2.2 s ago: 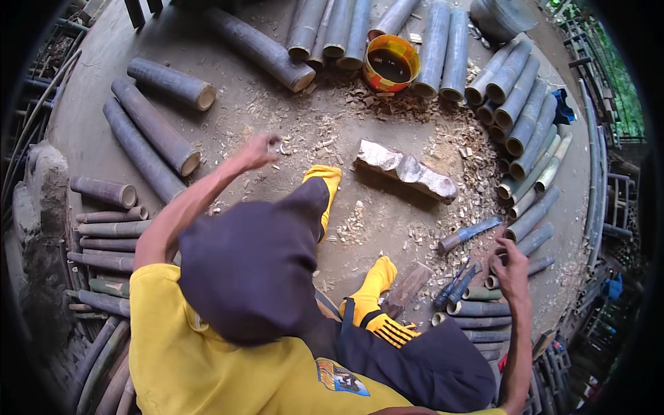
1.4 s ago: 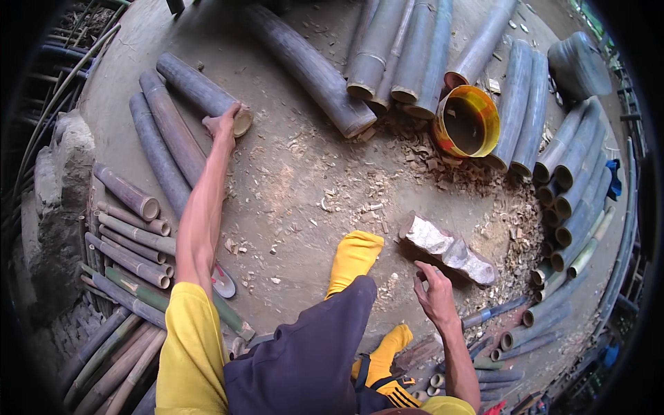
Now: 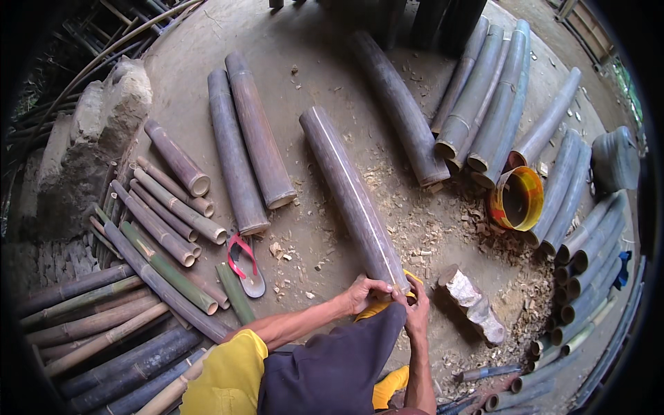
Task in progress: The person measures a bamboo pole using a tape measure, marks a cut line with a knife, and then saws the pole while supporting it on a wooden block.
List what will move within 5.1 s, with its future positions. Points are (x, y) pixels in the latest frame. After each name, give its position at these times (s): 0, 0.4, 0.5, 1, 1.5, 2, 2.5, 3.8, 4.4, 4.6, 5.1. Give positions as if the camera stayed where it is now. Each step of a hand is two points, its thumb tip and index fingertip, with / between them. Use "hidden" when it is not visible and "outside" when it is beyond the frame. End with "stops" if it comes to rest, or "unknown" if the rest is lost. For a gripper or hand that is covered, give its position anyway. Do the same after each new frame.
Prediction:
bamboo pole with pale stripe: (353, 197) (374, 209) (401, 229) (537, 262) (430, 342) (422, 334) (465, 313) (465, 201) (464, 263) (454, 267) (435, 255)
machete knife: (488, 372) (488, 372) (488, 372) (488, 372) (488, 372) (488, 372) (488, 372) (488, 372) (503, 369) (510, 334) (506, 324)
left hand: (388, 289)/(392, 286) (383, 288)/(381, 278) (375, 267)/(379, 244) (512, 323)/(542, 255) (437, 299)/(468, 278) (453, 275)/(479, 262) (477, 331)/(483, 300) (491, 286)/(507, 239) (504, 364)/(545, 295) (504, 361)/(542, 294) (486, 348)/(523, 276)
right hand: (394, 292)/(408, 276) (421, 293)/(439, 273) (444, 303)/(471, 281) (453, 343)/(519, 344) (399, 350)/(430, 358) (390, 349)/(422, 353) (433, 356)/(458, 341) (489, 350)/(493, 352) (477, 370)/(480, 371) (471, 357)/(477, 355) (467, 347)/(476, 348)

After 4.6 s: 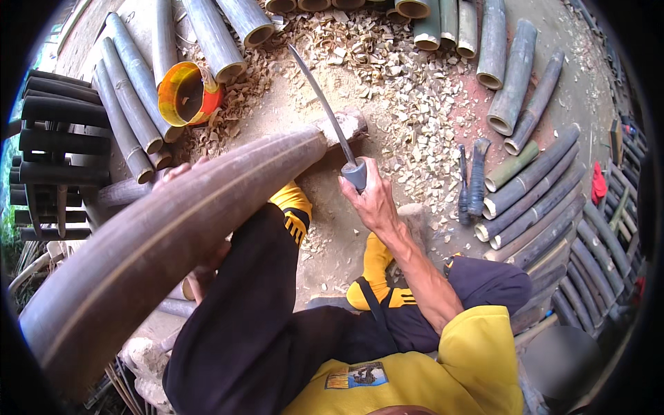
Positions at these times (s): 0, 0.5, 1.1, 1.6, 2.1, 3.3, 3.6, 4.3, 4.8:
bamboo pole with pale stripe: (187, 223) (179, 226) (197, 211) (190, 210) (188, 200) (264, 236) (272, 233) (274, 231) (280, 220)
thick grey bamboo pole: (124, 193) (124, 193) (124, 193) (124, 193) (124, 193) (139, 194) (193, 213) (267, 196) (267, 196)
machete knife: (330, 116) (322, 116) (356, 141) (338, 121) (448, 120) (435, 130) stops
left hand: (218, 232)/(163, 162) (199, 252)/(146, 201) (219, 231)/(173, 169) (214, 224)/(183, 175) (191, 215)/(191, 189) (178, 194)/(167, 168) (251, 225)/(242, 179) (209, 255)/(194, 246) (225, 249)/(210, 238)
right hand: (344, 181)/(359, 163) (336, 178)/(350, 160) (352, 170)/(367, 157) (353, 167)/(368, 154) (431, 148)/(455, 143) (340, 210)/(347, 195) (347, 217)/(355, 209) (368, 197)/(375, 189) (389, 190)/(395, 182)

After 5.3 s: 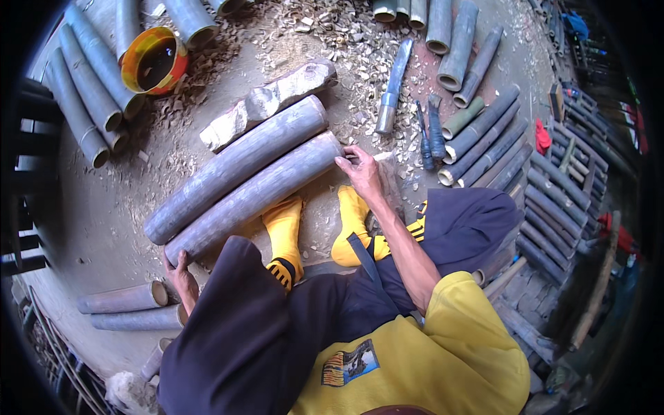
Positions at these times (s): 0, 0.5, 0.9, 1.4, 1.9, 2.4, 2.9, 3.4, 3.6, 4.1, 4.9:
left hand: (182, 251)/(169, 244) (174, 262)/(161, 256) (176, 261)/(163, 255) (182, 248)/(168, 239) (177, 228)/(153, 222) (238, 182)/(222, 148) (238, 182)/(222, 149) (236, 184)/(221, 150) (237, 184)/(222, 150) (237, 185)/(222, 151) (248, 174)/(229, 139)
right hand: (336, 160)/(342, 152) (329, 167)/(334, 159) (329, 167)/(333, 159) (331, 155)/(336, 148) (335, 157)/(339, 151) (334, 159)/(339, 153) (336, 159)/(341, 152) (325, 137)/(332, 136) (323, 137)/(332, 137) (323, 136)/(333, 138) (339, 126)/(344, 129)

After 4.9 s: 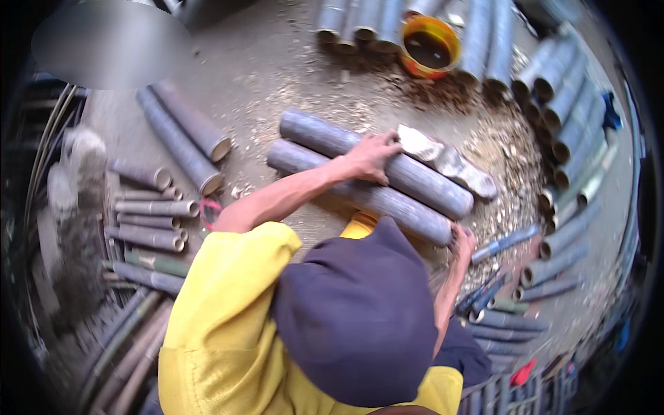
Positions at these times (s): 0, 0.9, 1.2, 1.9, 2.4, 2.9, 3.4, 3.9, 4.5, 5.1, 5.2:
bamboo pole with pale stripe: (363, 193) (364, 198) (367, 197) (404, 213) (400, 210) (379, 205) (392, 206) (334, 118) (268, 105) (419, 162) (418, 161)
thick grey bamboo pole: (379, 161) (390, 172) (387, 169) (398, 175) (395, 174) (393, 173) (384, 170) (393, 172) (239, 113) stops
notched wooden block: (447, 162) (447, 162) (447, 162) (447, 162) (447, 162) (447, 162) (447, 162) (447, 162) (442, 158) (449, 189) (451, 196)
left hand: (384, 182)/(402, 150) (375, 183)/(392, 153) (368, 179)/(385, 147) (367, 180)/(383, 146) (367, 180)/(383, 147) (367, 181)/(386, 152) (377, 224)/(405, 190) (349, 144)/(334, 83) (260, 77)/(263, 71) (364, 115)/(363, 121) (365, 116)/(361, 123)
right hand: (453, 224)/(453, 229) (445, 225)/(445, 230) (435, 227)/(439, 228) (431, 224)/(435, 226) (430, 224)/(434, 225) (432, 234)/(437, 230) (446, 244)/(462, 233) (436, 213)/(450, 204) (467, 192)/(481, 164) (419, 222)/(451, 221) (423, 240)/(450, 231)

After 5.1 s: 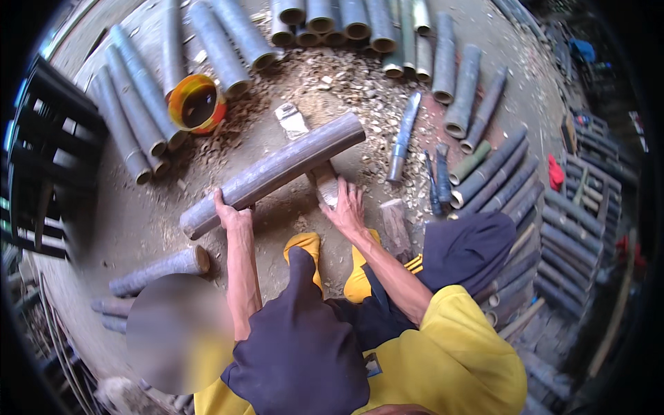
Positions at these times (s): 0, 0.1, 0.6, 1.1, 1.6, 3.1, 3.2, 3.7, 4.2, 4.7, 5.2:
bamboo pole with pale stripe: (272, 172) (274, 171) (270, 169) (270, 169) (270, 169) (270, 169) (270, 169) (270, 169) (270, 169) (270, 169) (208, 187)
yellow and black tape measure: hidden hidden (444, 251) (393, 232) (316, 204) (392, 116) (392, 116) (392, 113) (346, 187) (356, 201) (376, 208)
left hand: (212, 188)/(221, 189) (215, 186)/(223, 190) (238, 226)/(241, 224) (286, 220)/(282, 204) (299, 204)/(299, 201) (174, 234)/(176, 237) (175, 234)/(176, 236) (174, 237)/(176, 238) (183, 227)/(184, 224) (293, 188)/(280, 175) (203, 204)/(201, 172)
right hand: (323, 205)/(342, 176) (333, 215)/(345, 185) (461, 253)/(470, 243) (422, 238)/(428, 231) (315, 216)/(303, 190) (389, 131)/(386, 107) (388, 132)/(386, 108) (388, 130)/(386, 104) (350, 200)/(338, 174) (347, 210)/(348, 195) (364, 215)/(370, 205)

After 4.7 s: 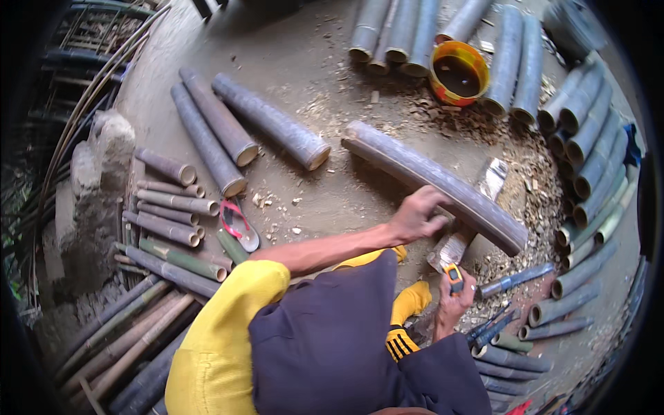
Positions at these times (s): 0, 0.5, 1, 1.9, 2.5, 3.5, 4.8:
bamboo pole with pale stripe: (436, 185) (394, 132) (312, 88) stops
thick grey bamboo pole: (272, 120) (272, 120) (281, 116) (414, 176) (430, 190) stops
yellow and black tape measure: (453, 278) (451, 295) (446, 287) (440, 289) (429, 259) (533, 250) (525, 243)
left hand: (444, 220)/(450, 202) (372, 134)/(402, 116) (306, 158)/(333, 129) (331, 131)/(339, 124) (420, 246)/(422, 243) (321, 131)/(319, 133) (480, 195)/(489, 176)
right hand: (446, 278)/(458, 271) (444, 292)/(454, 290) (438, 286)/(451, 283) (432, 289)/(446, 285) (419, 260)/(434, 247) (535, 255)/(544, 244) (524, 253)/(534, 237)

